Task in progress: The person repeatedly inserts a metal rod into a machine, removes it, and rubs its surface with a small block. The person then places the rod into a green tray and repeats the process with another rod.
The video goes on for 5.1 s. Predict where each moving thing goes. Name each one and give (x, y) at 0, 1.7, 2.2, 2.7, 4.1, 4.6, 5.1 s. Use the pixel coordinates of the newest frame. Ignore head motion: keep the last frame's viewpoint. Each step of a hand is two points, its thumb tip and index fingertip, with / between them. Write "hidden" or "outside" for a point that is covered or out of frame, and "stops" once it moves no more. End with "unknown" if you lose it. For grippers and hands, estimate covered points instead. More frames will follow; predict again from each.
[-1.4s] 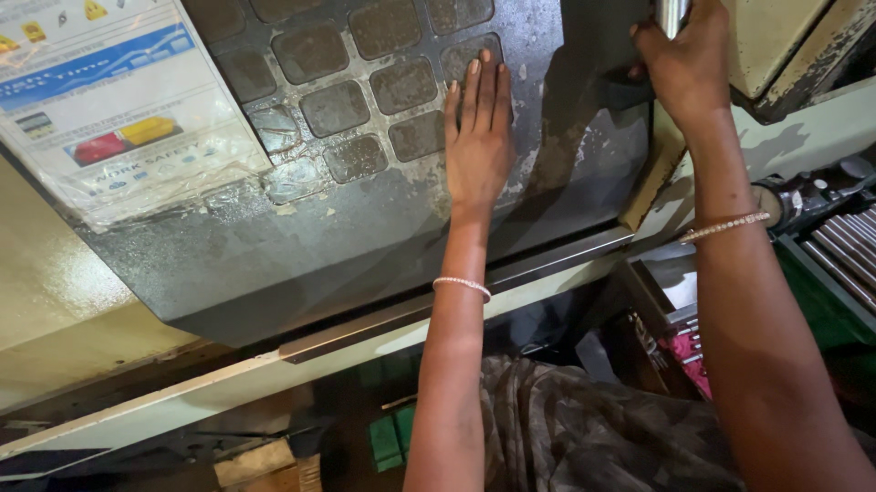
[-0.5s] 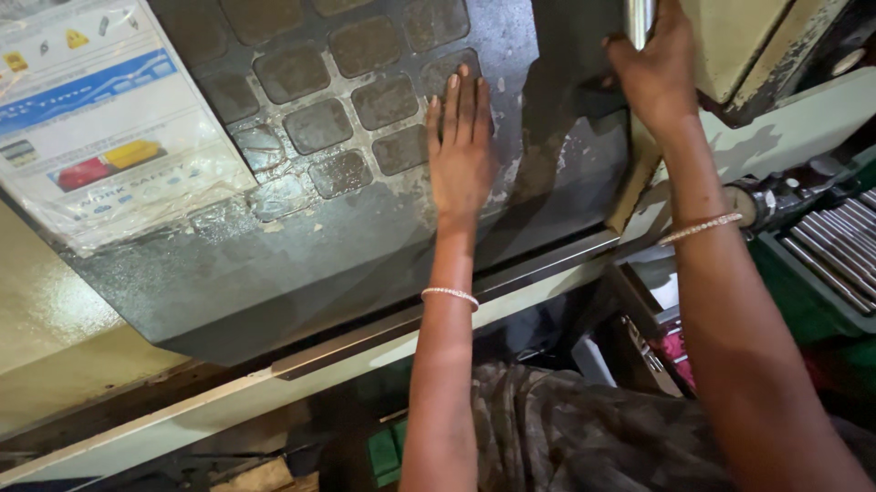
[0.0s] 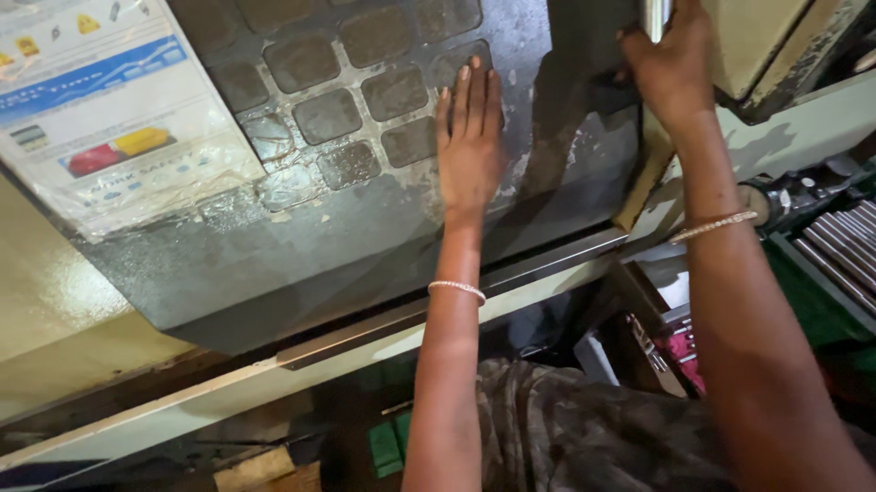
right hand: (626, 36)/(642, 15) (637, 34)/(650, 30) (642, 49)/(652, 42) unknown

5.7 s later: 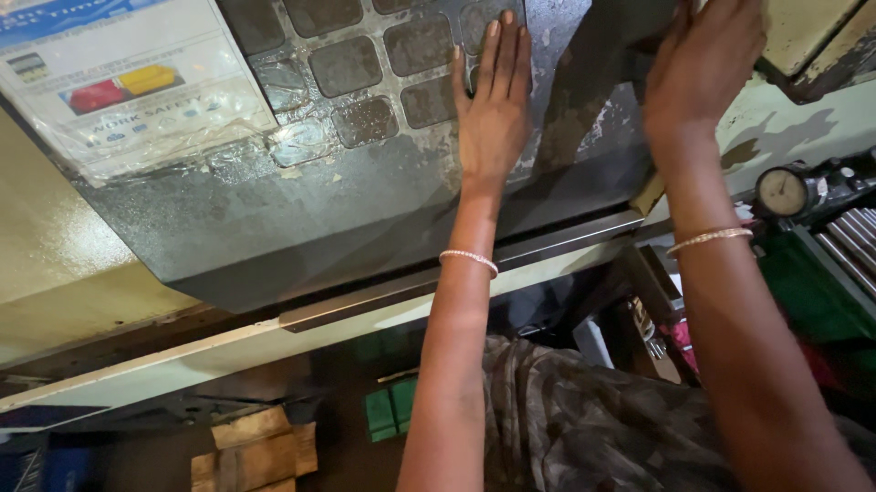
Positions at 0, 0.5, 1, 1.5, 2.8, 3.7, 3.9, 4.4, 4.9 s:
metal rod: hidden hidden hidden hidden (652, 243) outside outside stops
left hand: (519, 82)/(522, 27) (517, 91)/(520, 31) (520, 89)/(525, 29) (518, 94)/(526, 29) (532, 91)/(537, 31) (538, 96)/(541, 36) (539, 95)/(541, 35) (538, 92)/(539, 32) (532, 88)/(538, 30)
right hand: (686, 12)/outside (648, 273)/(663, 269) (713, 319)/(758, 348) (729, 318)/(740, 328) (660, 207)/(653, 231) outside (705, 11)/outside (709, 22)/outside (710, 29)/outside

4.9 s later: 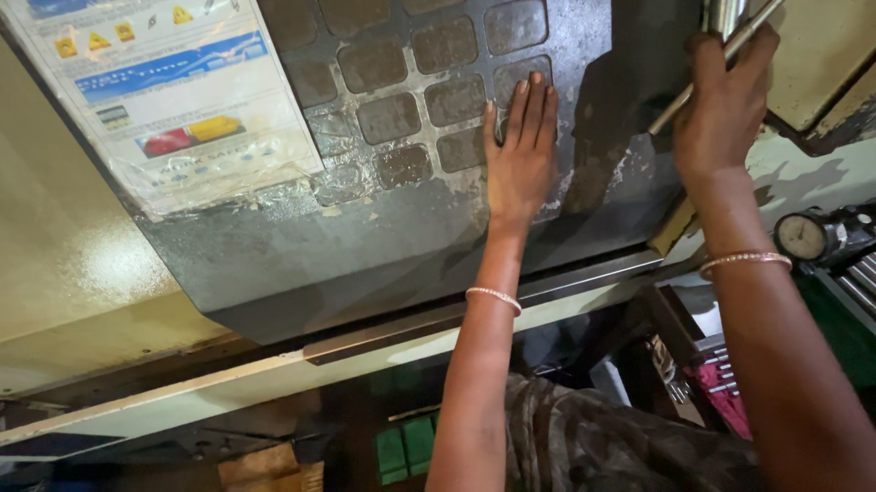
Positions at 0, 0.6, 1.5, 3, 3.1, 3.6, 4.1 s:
metal rod: (717, 64) (711, 70) (704, 80) (703, 74) (702, 74) (693, 80) (693, 88)
right hand: (711, 90)/(696, 57) (711, 92)/(694, 61) (712, 99)/(693, 61) (696, 99)/(686, 62) stops

